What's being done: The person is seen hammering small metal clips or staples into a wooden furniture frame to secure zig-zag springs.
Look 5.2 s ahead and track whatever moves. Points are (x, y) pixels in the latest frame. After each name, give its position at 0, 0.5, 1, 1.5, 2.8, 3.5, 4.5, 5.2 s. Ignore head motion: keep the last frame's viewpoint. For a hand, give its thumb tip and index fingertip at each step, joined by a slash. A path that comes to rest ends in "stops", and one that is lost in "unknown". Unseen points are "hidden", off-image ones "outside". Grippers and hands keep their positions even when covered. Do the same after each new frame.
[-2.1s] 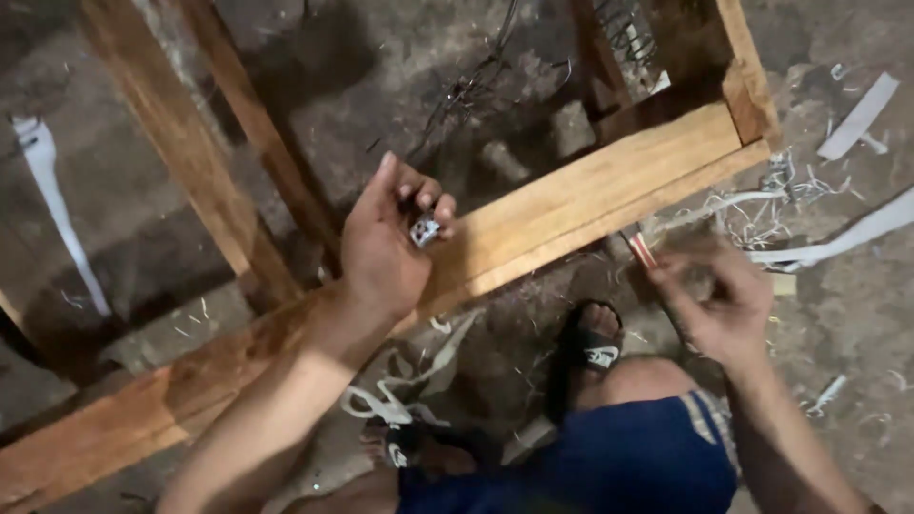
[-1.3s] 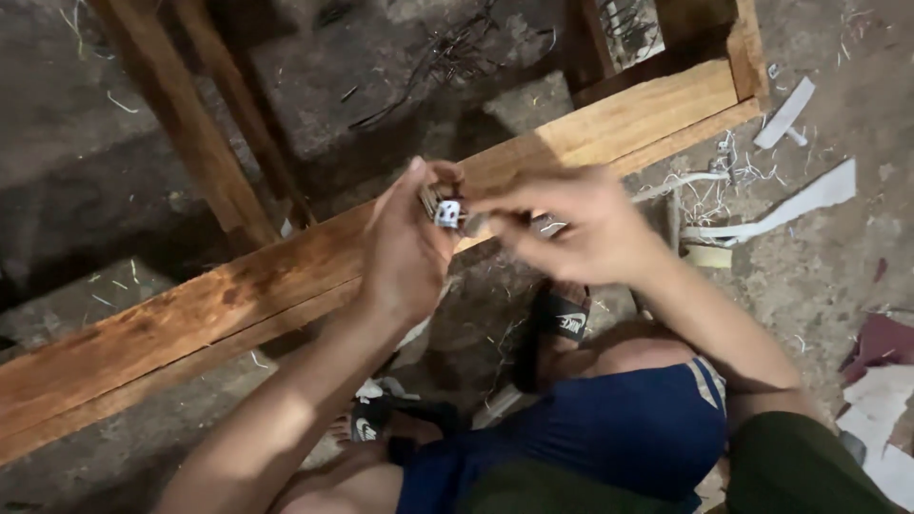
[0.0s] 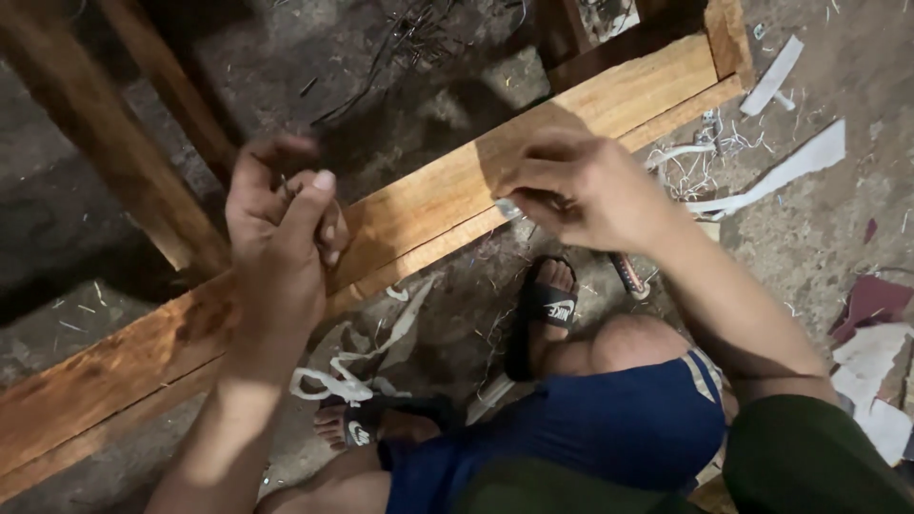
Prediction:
claw hammer with red and black handle: (624, 267) (624, 267) (624, 267) (624, 267) hidden hidden (743, 267) (700, 294)
small metal spring clip: (507, 207) (496, 223) (478, 224) (474, 226) (489, 219) stops
small steel nail: hidden hidden (380, 180) (418, 207) (491, 225) (497, 231) (502, 241) (498, 242)
left hand: (329, 177)/(320, 152) (341, 158)/(352, 155) (389, 193)/(394, 186) (422, 211)/(419, 203) (484, 233)/(486, 216) (487, 237)/(489, 225) (495, 243)/(493, 238) (487, 250)/(488, 237)
right hand: (519, 193)/(513, 194) (500, 217)/(501, 208) (497, 231)/(489, 222) (498, 245)/(488, 223) (497, 240)/(491, 211) (526, 239)/(528, 198) (724, 302)/(709, 297) (687, 307)/(692, 274)

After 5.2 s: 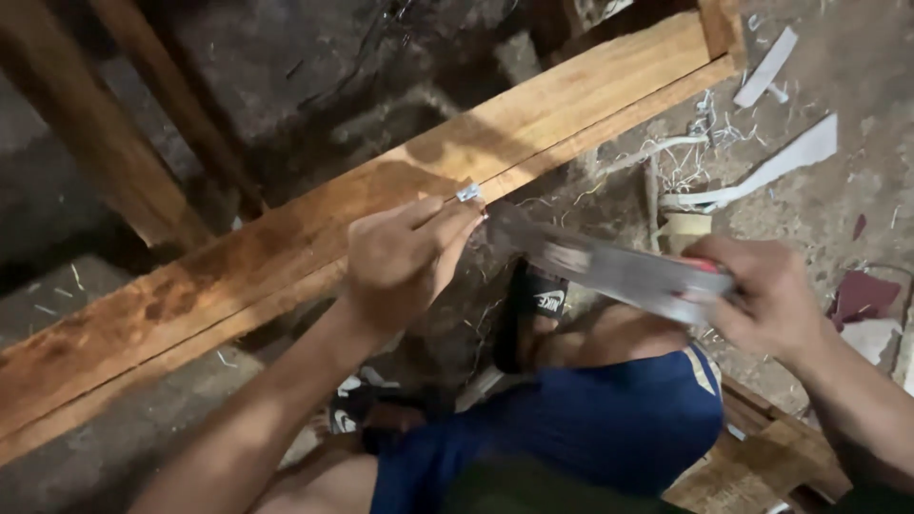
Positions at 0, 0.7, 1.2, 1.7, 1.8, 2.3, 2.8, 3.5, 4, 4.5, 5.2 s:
claw hammer with red and black handle: (688, 274) (684, 273) (661, 256) (697, 265) (689, 259) (724, 295) (673, 238) (766, 294) (704, 262) (678, 231) (661, 226)
left hand: (472, 225)/(471, 209) (474, 213)/(474, 201) (474, 225)/(476, 209) (488, 223)/(466, 176) (482, 220)/(467, 175) (479, 220)/(473, 180) (473, 222)/(470, 189) (472, 219)/(469, 183) (472, 219)/(471, 180) (470, 211)/(471, 173) (471, 219)/(475, 184)
right hand: (676, 289)/(682, 255) (678, 295)/(693, 264) (673, 282)/(705, 262) (695, 294)/(712, 276) (694, 291)/(700, 252) (678, 278)/(683, 258) (674, 269)/(688, 246) (749, 305)/(744, 280) (700, 278)/(706, 258) (707, 269)/(730, 251) (679, 263)/(709, 239)

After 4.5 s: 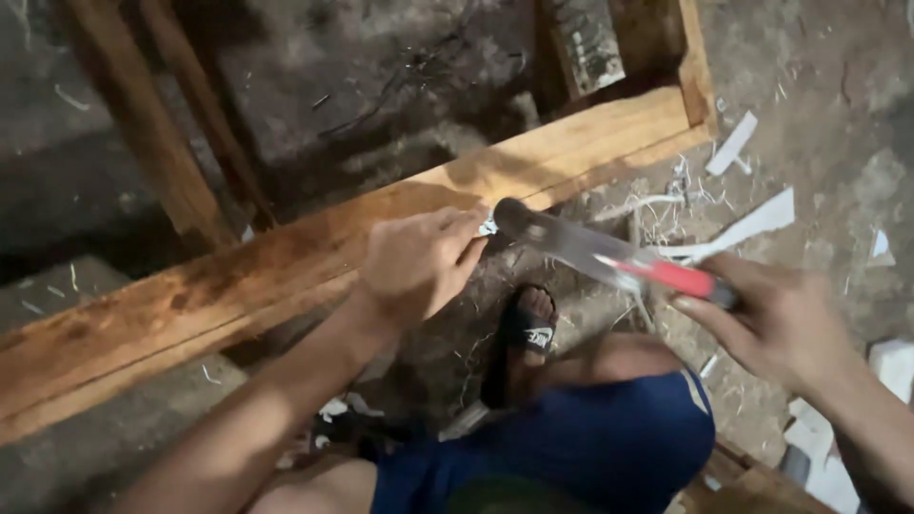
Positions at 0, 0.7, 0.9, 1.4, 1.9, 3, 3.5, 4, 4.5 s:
claw hammer with red and black handle: (660, 273) (645, 268) (788, 338) (641, 263) (674, 299) (637, 280) (660, 293) (655, 269) (596, 258)
left hand: (483, 232)/(487, 198) (483, 240)/(489, 208) (479, 235)/(485, 204) (481, 238)/(488, 204) (480, 241)/(485, 206) (478, 231)/(482, 202) (477, 243)/(484, 206) (328, 175)/(343, 177) (359, 142)/(358, 170)
right hand: (686, 305)/(706, 291) (661, 299)/(687, 280) (730, 334)/(737, 312) (665, 297)/(695, 284) (663, 324)/(679, 294) (651, 296)/(665, 273) (655, 310)/(655, 276) (647, 300)/(648, 289) (593, 282)/(610, 272)

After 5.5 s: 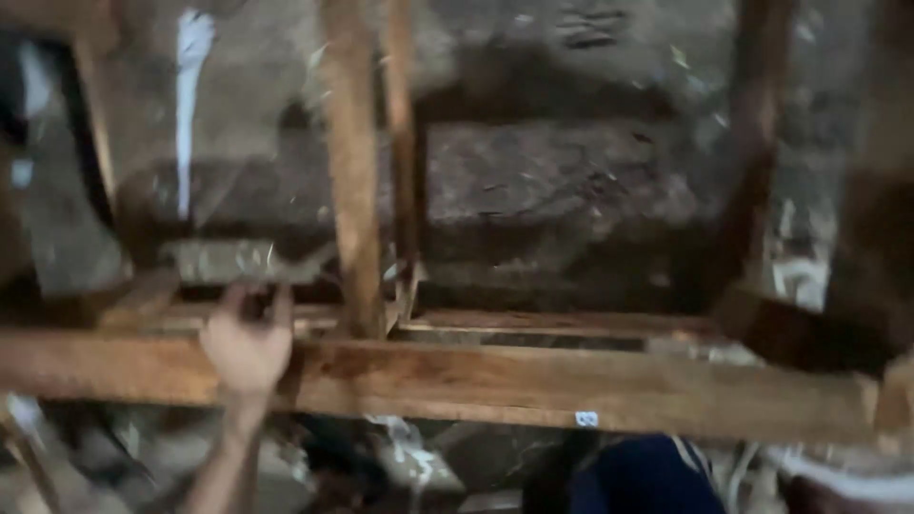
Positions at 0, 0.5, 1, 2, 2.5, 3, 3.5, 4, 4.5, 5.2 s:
claw hammer with red and black handle: hidden hidden hidden (367, 389) (326, 395) stops
small metal spring clip: hidden hidden hidden hidden hidden hidden hidden (104, 394) (130, 385) (133, 395)
left hand: (278, 284)/(265, 285) (177, 308)/(165, 320) (119, 302)/(113, 308) outside (30, 445)/(46, 383) (56, 454)/(80, 402) (23, 427)/(33, 415) (17, 429)/(29, 431) (244, 418)/(265, 407) (228, 403)/(234, 385)

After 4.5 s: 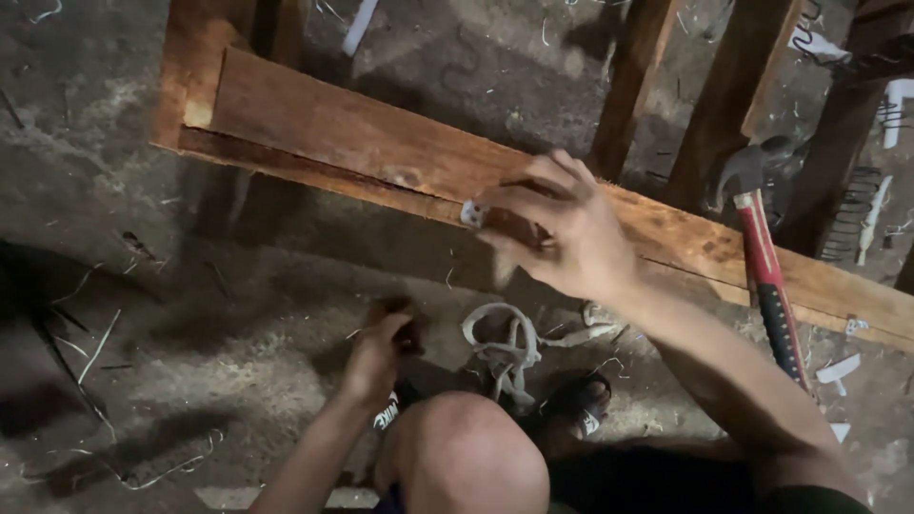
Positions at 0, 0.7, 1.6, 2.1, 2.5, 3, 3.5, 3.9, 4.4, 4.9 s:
claw hammer with red and black handle: (765, 264) (765, 264) (765, 264) (769, 274) (759, 268) (763, 264) (764, 266) (783, 260) (680, 307) (704, 341)
small metal spring clip: (473, 214) (486, 226) (497, 222) stops
small steel nail: hidden hidden hidden hidden (480, 260) (487, 212) (498, 217) hidden hidden hidden
left hand: (401, 317)/(412, 311) (408, 292)/(404, 274) (427, 284)/(427, 276) (427, 251)/(430, 249) (478, 261)/(474, 245) (486, 218)/(487, 198) (493, 227)/(494, 214) (507, 234)/(516, 218) (505, 237)/(513, 222) (490, 244)/(501, 229)
right hand: (486, 242)/(492, 194) (500, 246)/(481, 223) (505, 247)/(492, 209) (754, 229)/(764, 201) (722, 296)/(773, 235) (725, 287)/(773, 233) (725, 288)/(775, 235) (785, 282)/(781, 270) (716, 333)/(716, 349) (680, 345)/(678, 326)

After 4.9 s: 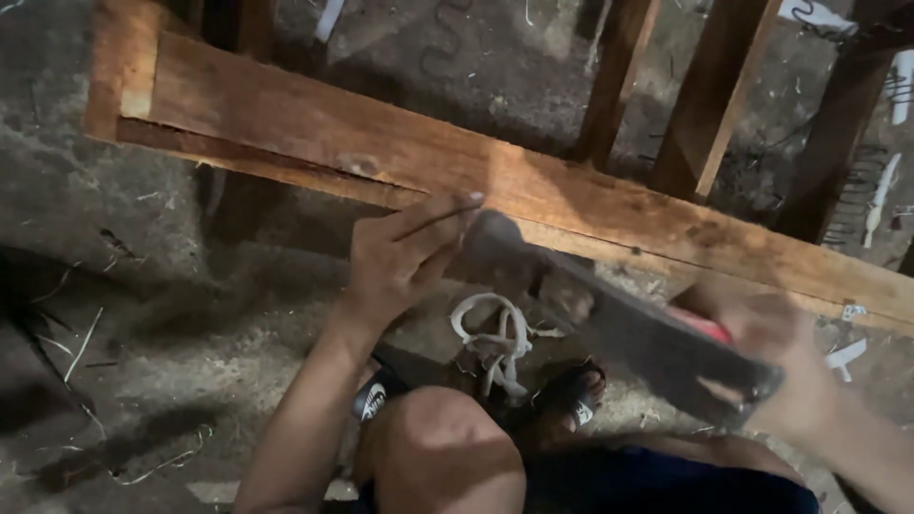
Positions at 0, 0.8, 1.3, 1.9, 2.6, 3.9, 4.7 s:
claw hammer with red and black handle: (685, 331) (633, 288) (669, 298) (706, 363) (776, 360) (851, 411) (665, 382)
left hand: (458, 232)/(467, 216) (468, 232)/(464, 217) (411, 235)/(446, 198) (420, 247)/(457, 195) (415, 242)/(462, 194) (418, 231)/(456, 192) (408, 229)/(449, 192)
right hand: (657, 336)/(657, 315) (631, 326)/(652, 310) (661, 343)/(661, 321) (680, 354)/(679, 325) (649, 347)/(651, 312) (679, 351)/(681, 323) (644, 326)/(652, 313)

